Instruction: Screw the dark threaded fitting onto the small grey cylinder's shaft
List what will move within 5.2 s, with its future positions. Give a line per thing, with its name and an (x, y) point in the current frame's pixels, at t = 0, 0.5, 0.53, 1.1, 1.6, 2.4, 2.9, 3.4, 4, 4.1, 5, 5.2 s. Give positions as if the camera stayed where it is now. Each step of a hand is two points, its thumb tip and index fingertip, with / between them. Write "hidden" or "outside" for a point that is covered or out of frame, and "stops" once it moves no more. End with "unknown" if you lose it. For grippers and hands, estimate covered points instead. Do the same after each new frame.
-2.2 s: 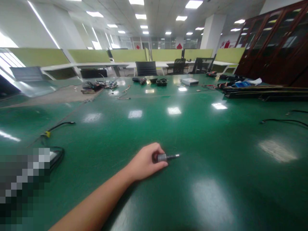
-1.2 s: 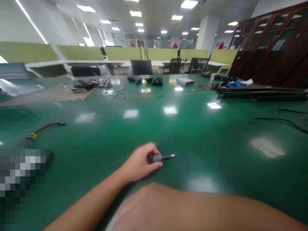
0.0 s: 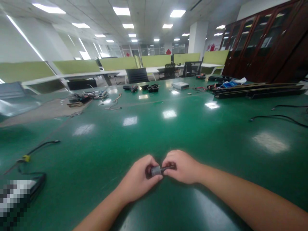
dark threaded fitting: (168, 167) (168, 167) (168, 167) (170, 168) (172, 165) (177, 161) (167, 167) (168, 166) (170, 166) (170, 166) (173, 164) (175, 163)
right hand: (165, 172)/(164, 170) (165, 173)/(165, 171) (165, 173)/(165, 171) (168, 173)/(167, 170) (171, 169)/(170, 168) (177, 163)/(175, 162) (165, 172)/(164, 169) (166, 171)/(165, 169) (168, 171)/(166, 169) (168, 171)/(167, 170) (173, 167)/(170, 166) (174, 166)/(172, 166)

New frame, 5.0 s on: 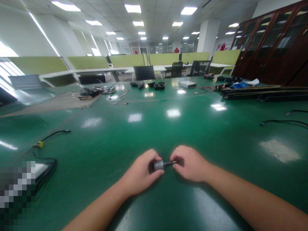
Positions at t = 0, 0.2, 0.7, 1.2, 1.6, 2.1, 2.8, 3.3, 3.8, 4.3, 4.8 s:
dark threaded fitting: (176, 162) (178, 161) (182, 154) (181, 158) (171, 163) (170, 165) (172, 163) (174, 164) (178, 162) (182, 160) (181, 160)
right hand: (176, 165)/(173, 164) (177, 164)/(175, 164) (185, 157)/(180, 157) (181, 162)/(177, 161) (166, 167)/(164, 165) (167, 170)/(166, 167) (169, 169)/(167, 167) (171, 168)/(169, 167) (175, 166)/(175, 165) (182, 163)/(180, 163) (181, 164)/(179, 163)

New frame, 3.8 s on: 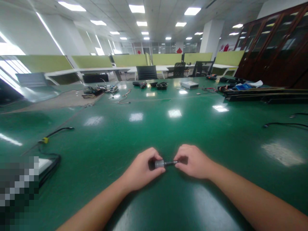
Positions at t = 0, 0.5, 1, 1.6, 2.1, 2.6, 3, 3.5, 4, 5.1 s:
dark threaded fitting: (179, 161) (183, 159) (182, 159) (172, 162) (172, 163) (173, 163) (175, 162) (179, 161) (181, 160) (171, 163)
right hand: (176, 165)/(176, 164) (183, 162)/(181, 162) (182, 163)/(180, 162) (172, 166)/(169, 165) (170, 168)/(168, 166) (171, 168)/(169, 166) (174, 166)/(173, 166) (177, 165)/(176, 164) (180, 164)/(179, 163) (168, 167)/(168, 165)

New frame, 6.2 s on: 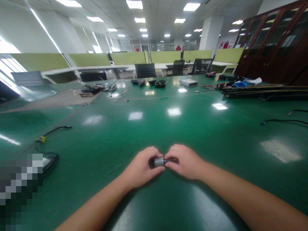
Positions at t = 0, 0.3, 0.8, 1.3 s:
right hand: (167, 165)/(165, 162) (167, 165)/(166, 162) (168, 164)/(167, 163) (173, 164)/(171, 162)

